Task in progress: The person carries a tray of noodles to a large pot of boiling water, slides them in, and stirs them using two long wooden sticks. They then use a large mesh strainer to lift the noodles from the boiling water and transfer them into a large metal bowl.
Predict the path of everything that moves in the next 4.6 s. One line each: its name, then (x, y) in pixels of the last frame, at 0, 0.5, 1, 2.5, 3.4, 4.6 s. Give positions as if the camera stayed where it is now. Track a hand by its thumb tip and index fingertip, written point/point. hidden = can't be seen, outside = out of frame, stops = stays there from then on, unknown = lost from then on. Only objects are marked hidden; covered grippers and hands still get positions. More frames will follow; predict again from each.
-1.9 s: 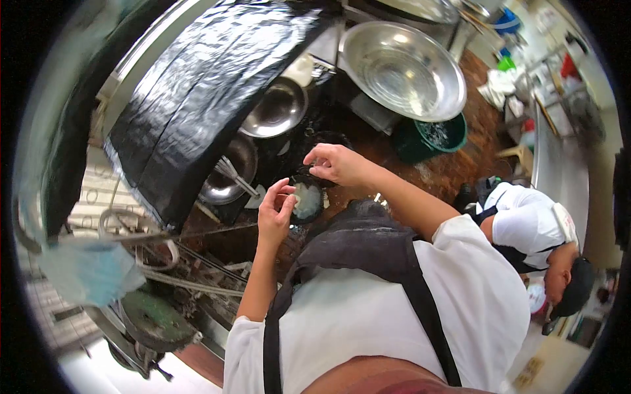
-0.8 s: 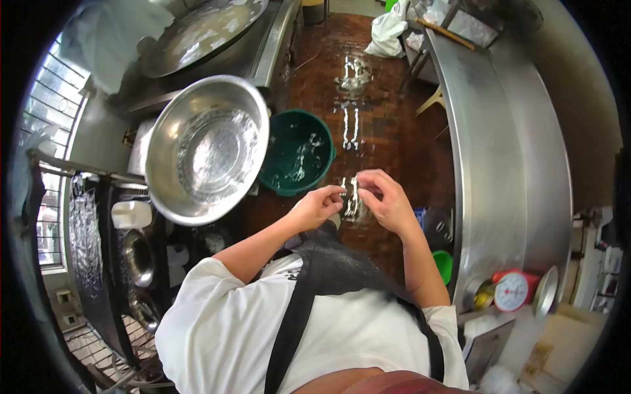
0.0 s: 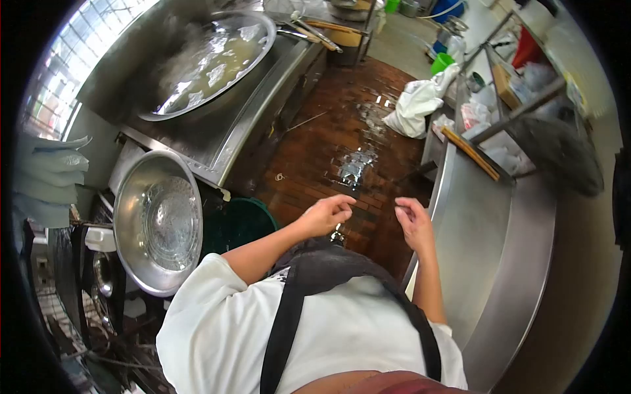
long wooden stick: (328, 27) (328, 27) (328, 27) (290, 75) (199, 122) (218, 62)
long wooden stick: (333, 24) (333, 24) (333, 24) (289, 58) (242, 31) (240, 26)
left hand: (350, 215)/(352, 203) (324, 88)/(322, 94) (337, 36)/(329, 48) (326, 36)/(330, 37) (261, 143)/(242, 149) (224, 63)/(217, 61)
right hand: (398, 211)/(399, 203) (353, 67)/(351, 63) (350, 23)/(350, 13) (349, 33)/(344, 30) (296, 20)/(294, 19) (250, 16)/(255, 20)

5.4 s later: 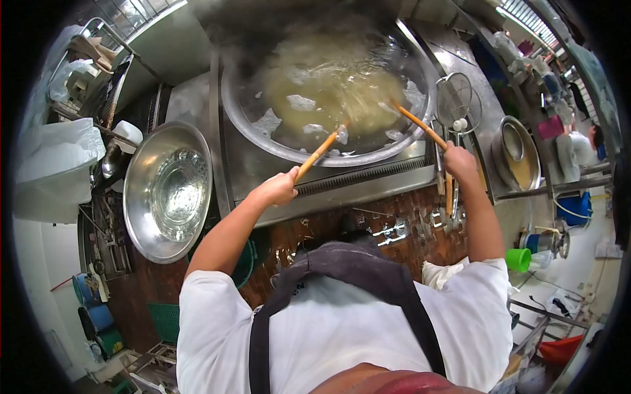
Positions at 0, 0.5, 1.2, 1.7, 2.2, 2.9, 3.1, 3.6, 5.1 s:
long wooden stick: (318, 153) (235, 144) (302, 96) (250, 146) (235, 151) (324, 122) (335, 109) (343, 121) (234, 167)
long wooden stick: (421, 124) (395, 121) (369, 83) (364, 110) (351, 138) (412, 132) (401, 105) (411, 94) (354, 141)
left hand: (297, 197)/(297, 173) (205, 199)/(206, 169) (292, 115)/(289, 115) (232, 202)/(225, 183) (219, 215)/(210, 191) (312, 135)/(308, 138) (327, 123)/(323, 121) (331, 152)/(329, 131) (213, 248)/(204, 224)
right hand: (450, 152)/(451, 149) (440, 159)/(435, 141) (383, 89)/(383, 92) (385, 128)/(383, 124) (375, 167)/(371, 150) (428, 155)/(428, 148) (412, 125)/(412, 112) (425, 109)/(426, 110) (388, 177)/(388, 164)

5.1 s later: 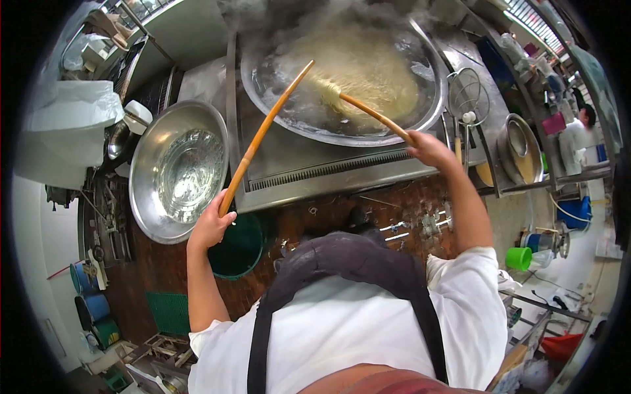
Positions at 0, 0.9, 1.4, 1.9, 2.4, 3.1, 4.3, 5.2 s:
long wooden stick: (261, 133) (355, 87) (359, 82) (355, 114) (281, 151) (235, 138) (266, 126) (293, 124)
long wooden stick: (378, 116) (411, 83) (407, 66) (452, 95) (412, 131) (371, 119) (369, 129) (458, 118)
batch of yellow noodles: (360, 79) (366, 64) (360, 66) (364, 60) (337, 74) (326, 81) (351, 76) (345, 66)
left hand: (233, 216)/(224, 191) (349, 103)/(342, 100) (353, 96)/(346, 93) (337, 148)/(337, 126) (241, 218)/(240, 190) (214, 224)/(205, 196) (255, 212)/(242, 188) (272, 173)/(268, 149)
right hand: (409, 151)/(408, 140) (425, 98)/(426, 100) (419, 71)/(421, 79) (493, 146)/(495, 136) (448, 178)/(450, 166) (415, 164)/(415, 148) (388, 153)/(390, 146) (490, 159)/(496, 150)

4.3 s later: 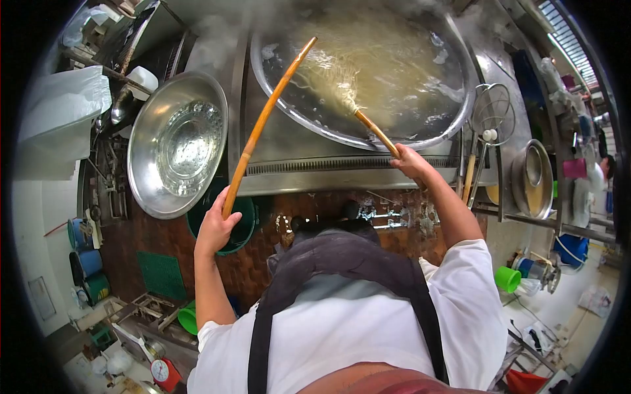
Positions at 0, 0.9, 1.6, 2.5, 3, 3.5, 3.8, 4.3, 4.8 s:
long wooden stick: (260, 122) (292, 120) (359, 80) (363, 134) (266, 157) (205, 151) (231, 124) (313, 102) (361, 72)
long wooden stick: (377, 132) (475, 143) (423, 70) (475, 119) (430, 140) (345, 125) (377, 121) (493, 127) (432, 77)
batch of yellow noodles: (365, 74) (359, 65) (361, 53) (378, 57) (353, 69) (334, 86) (342, 77) (391, 55) (372, 59)
left hand: (239, 214)/(228, 187) (262, 172)/(261, 144) (356, 98)/(348, 91) (338, 175)/(341, 148) (213, 221)/(219, 192) (189, 233)/(183, 208) (208, 209)/(201, 188) (289, 160)/(281, 138) (357, 91)/(350, 85)
right hand: (392, 162)/(396, 155) (498, 197)/(508, 190) (433, 81)/(432, 85) (502, 172)/(504, 169) (448, 195)/(454, 190) (354, 160)/(361, 152) (424, 179)/(423, 156) (522, 180)/(525, 169) (445, 92)/(444, 94)

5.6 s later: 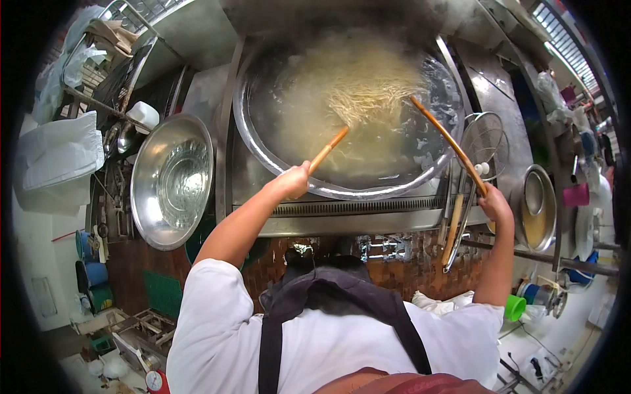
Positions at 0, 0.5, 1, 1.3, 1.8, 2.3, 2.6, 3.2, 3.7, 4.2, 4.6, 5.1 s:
long wooden stick: (327, 149) (280, 181) (206, 209) (204, 197) (252, 190) (332, 160) (341, 141) (352, 182) (304, 192) (222, 225) (231, 209) (263, 192)
long wooden stick: (451, 141) (433, 171) (342, 167) (315, 160) (444, 197) (421, 151) (403, 122) (442, 147) (447, 195) (339, 191) (316, 178) (422, 119)
batch of yellow noodles: (353, 103) (326, 112) (288, 138) (290, 147) (328, 137) (354, 110) (345, 111) (352, 115) (333, 129) (294, 149) (294, 148) (319, 122)
left hand: (306, 183)/(306, 172) (252, 219)/(251, 200) (192, 272)/(191, 263) (192, 264)/(190, 249) (226, 253)/(221, 229) (320, 187)/(315, 181) (335, 156)/(329, 158) (329, 220)/(332, 201) (257, 230)/(255, 217) (202, 290)/(197, 287) (214, 276)/(212, 270) (245, 265)/(239, 253)
right hand: (481, 200)/(483, 193) (467, 236)/(471, 228) (353, 200)/(358, 193) (333, 195)/(338, 189) (494, 262)/(504, 256) (437, 173)/(438, 176) (412, 136)/(414, 137) (462, 180)/(467, 177) (473, 263)/(480, 256) (345, 224)/(354, 214) (337, 213)/(347, 209) (497, 172)/(498, 163)

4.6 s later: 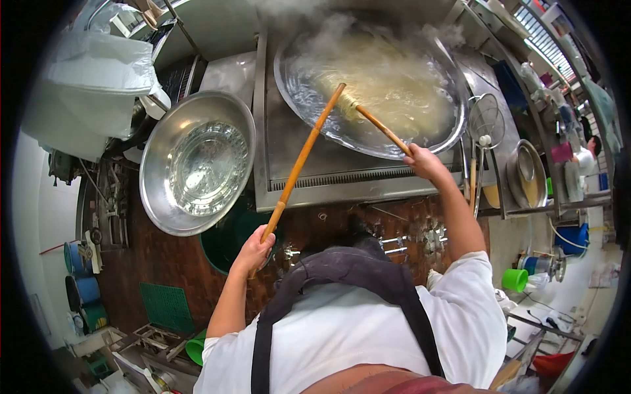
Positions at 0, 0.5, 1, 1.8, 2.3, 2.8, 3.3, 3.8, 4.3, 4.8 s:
long wooden stick: (303, 158) (340, 138) (350, 121) (327, 118) (321, 128) (236, 194) (222, 234) (180, 212) (331, 143) (312, 134)
long wooden stick: (384, 129) (462, 84) (394, 89) (361, 88) (355, 105) (288, 150) (268, 175) (398, 92) (413, 79) (358, 103)
batch of yellow noodles: (380, 94) (404, 74) (379, 85) (340, 73) (322, 83) (255, 118) (248, 151) (276, 121) (315, 99) (297, 103)
left hand: (278, 240)/(272, 235) (331, 210)/(318, 201) (363, 136)/(354, 138) (346, 140)/(335, 142) (338, 137)/(330, 138) (253, 207)/(247, 202) (235, 244)/(230, 243) (172, 306)/(162, 287) (341, 160)/(337, 165) (328, 156)/(318, 155)
right hand: (406, 159)/(411, 156) (516, 116)/(515, 111) (419, 108)/(419, 106) (379, 105)/(383, 102) (357, 118)/(360, 115) (296, 173)/(300, 166) (311, 178)/(311, 170) (474, 134)/(470, 121) (440, 89)/(439, 88) (387, 131)/(386, 126)

